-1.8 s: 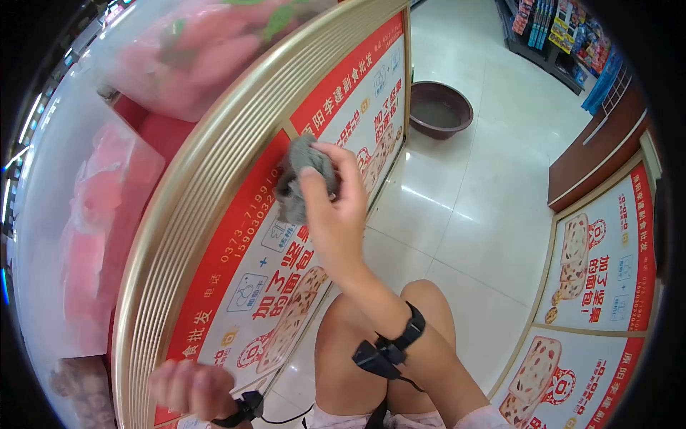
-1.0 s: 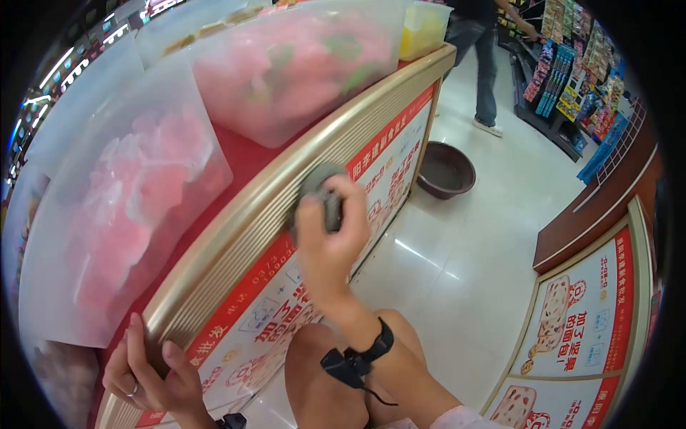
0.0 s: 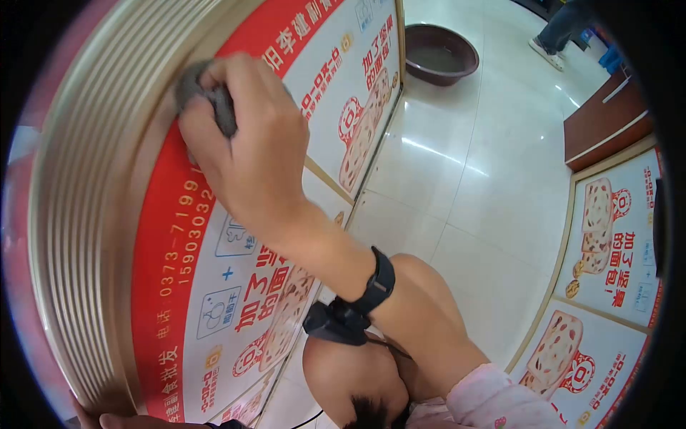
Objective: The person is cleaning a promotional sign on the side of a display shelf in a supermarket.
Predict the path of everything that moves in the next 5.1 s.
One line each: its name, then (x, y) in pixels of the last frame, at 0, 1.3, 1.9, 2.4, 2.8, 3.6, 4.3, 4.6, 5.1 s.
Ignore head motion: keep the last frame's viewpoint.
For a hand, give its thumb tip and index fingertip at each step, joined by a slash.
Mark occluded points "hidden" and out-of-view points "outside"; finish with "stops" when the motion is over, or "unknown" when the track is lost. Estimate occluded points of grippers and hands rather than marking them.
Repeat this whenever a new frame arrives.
gray cleaning cloth: (206, 97) (213, 86) (179, 134) (266, 178) (197, 169) (330, 184) (301, 214) (259, 177) (286, 172)
left hand: (96, 419)/(67, 392) outside/(175, 426) (252, 212)/(213, 188) (281, 236)/(258, 217) (219, 236)/(165, 222) (300, 237)/(299, 227) (292, 238)/(294, 234) (261, 209)/(246, 200) (284, 204)/(276, 193)
right hand: (198, 99)/(212, 85) (215, 89)/(223, 81) (190, 128)/(197, 121) (250, 176)/(252, 172) (235, 205)/(232, 180) (317, 213)/(319, 201) (309, 210)/(317, 206) (286, 168)/(293, 163) (305, 161)/(311, 155)

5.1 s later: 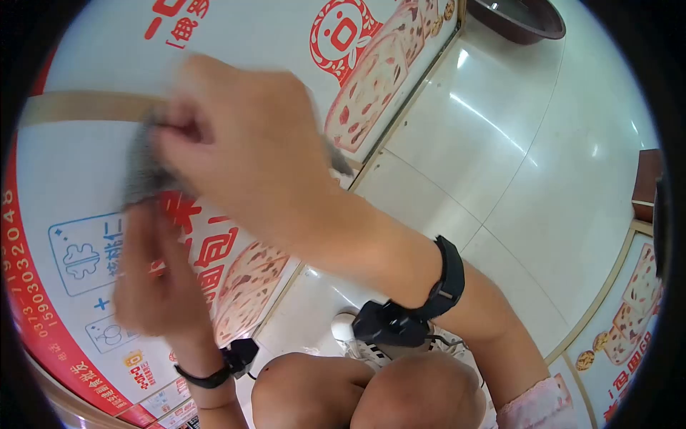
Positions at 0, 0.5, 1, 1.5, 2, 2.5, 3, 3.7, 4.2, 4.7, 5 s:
gray cleaning cloth: (148, 161) (302, 172) (348, 214) (343, 234) (351, 216) (339, 225) (339, 232) (338, 240) (339, 261) (353, 245) (350, 238)
left hand: (160, 213)/(146, 195) (283, 207)/(285, 187) (313, 233)/(316, 230) (320, 253)/(304, 251) (330, 262)/(336, 252) (322, 262)/(323, 260) (316, 268)/(320, 264) (305, 280)/(305, 276) (325, 285)/(307, 282) (326, 280)/(308, 279) (329, 278)/(313, 278)
right hand: (180, 134)/(193, 118) (318, 159)/(331, 159) (351, 220)/(363, 205) (364, 228)/(371, 213) (359, 189)/(365, 172) (352, 198)/(357, 184) (351, 208)/(357, 197) (353, 228)/(357, 212) (344, 229)/(337, 231) (367, 214)/(381, 219) (365, 195)/(366, 200)

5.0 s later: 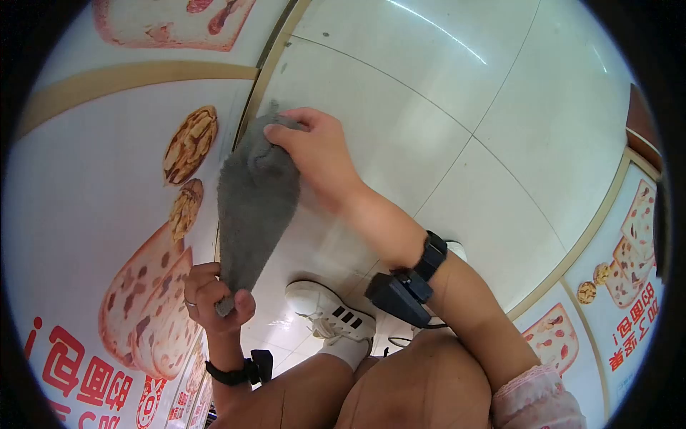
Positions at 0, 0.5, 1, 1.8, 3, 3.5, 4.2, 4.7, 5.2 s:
gray cleaning cloth: (257, 204) (247, 194) (246, 225) (245, 179) (249, 170) (230, 196) (218, 194) (151, 131) (209, 202)
left hand: (245, 285)/(223, 289) (242, 278)/(220, 282) (246, 248)/(227, 242) (233, 222)/(245, 215) (235, 229)/(224, 222) (244, 242)/(222, 238) (244, 245)/(228, 234) (256, 249)/(231, 234) (252, 245)/(224, 230)
right hand: (268, 120)/(273, 126) (252, 118)/(252, 114) (231, 160)/(231, 151) (239, 109)/(243, 105) (246, 93)/(248, 88) (196, 143)/(204, 133) (62, 241)/(64, 220) (86, 180)/(95, 160) (67, 258)/(58, 236)

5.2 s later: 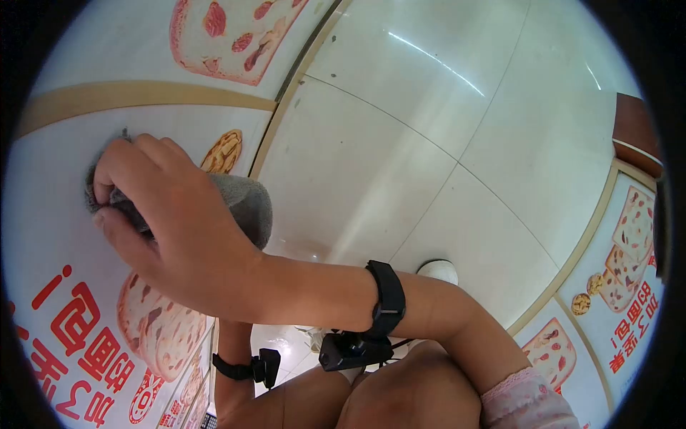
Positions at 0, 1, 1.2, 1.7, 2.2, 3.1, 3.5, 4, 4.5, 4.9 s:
gray cleaning cloth: (238, 204) (268, 205) (263, 204) (244, 220) (256, 215) (260, 212) (268, 202) (258, 206) (266, 177) (263, 191)
left hand: (264, 251)/(242, 236) (254, 253)/(240, 247) (244, 250)/(228, 243) (240, 238)/(227, 226) (256, 225)/(242, 217) (253, 225)/(243, 218) (251, 223)/(244, 218) (247, 222)/(240, 217) (253, 217)/(246, 211) (256, 225)/(247, 217)
right hand: (120, 219)/(121, 197) (257, 137)/(266, 132) (257, 137)/(266, 133) (253, 208)/(252, 201) (269, 199)/(269, 188) (266, 201)/(274, 201) (279, 161)/(283, 166) (271, 159)/(271, 160) (280, 137)/(280, 139) (273, 130)/(276, 130)

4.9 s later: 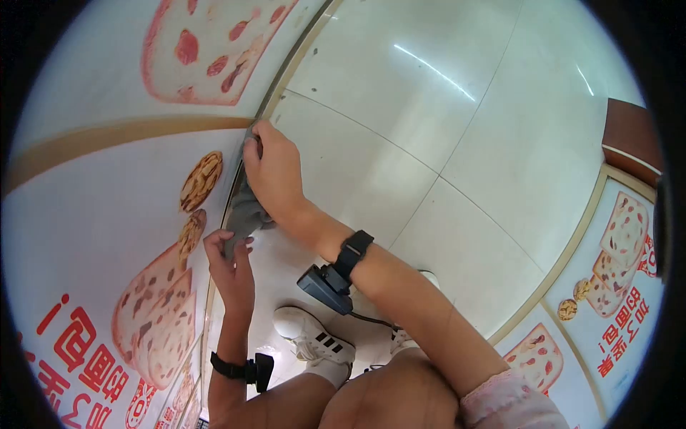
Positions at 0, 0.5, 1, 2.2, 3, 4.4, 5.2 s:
gray cleaning cloth: (245, 206) (237, 215) (245, 209) (245, 202) (247, 204) (245, 204) (211, 249)
left hand: (239, 239)/(231, 231) (238, 243)/(230, 235) (239, 241)/(231, 234) (244, 236)/(233, 219) (243, 243)/(234, 233) (249, 242)/(239, 227) (234, 260)/(223, 249)
right hand: (255, 147)/(258, 146) (242, 175)/(242, 165) (247, 166)/(249, 161) (244, 173)/(243, 167) (247, 158)/(254, 152) (250, 157)/(253, 150) (221, 229)/(222, 226)

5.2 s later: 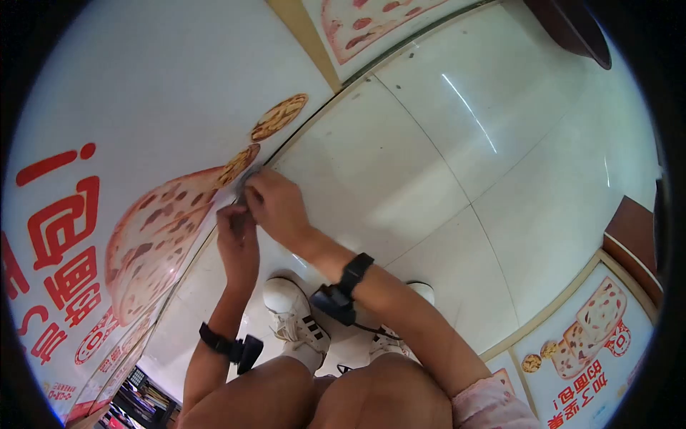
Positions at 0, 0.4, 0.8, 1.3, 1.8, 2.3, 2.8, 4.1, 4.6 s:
gray cleaning cloth: (244, 191) (303, 126) (199, 252) (255, 195) (210, 247) (228, 226) (205, 258) (220, 222) (232, 182)
left hand: (263, 212)/(256, 196) (294, 194)/(290, 147) (216, 270)/(194, 254) (261, 232)/(249, 196) (231, 268)/(207, 247) (251, 259)/(227, 232) (232, 279)/(201, 266) (249, 253)/(216, 231) (254, 236)/(225, 201)
right hand: (265, 174)/(268, 173) (304, 132)/(304, 127) (211, 261)/(201, 246) (258, 203)/(256, 188) (212, 255)/(213, 237) (230, 235)/(232, 216) (207, 272)/(203, 250) (225, 232)/(223, 216) (240, 186)/(239, 178)

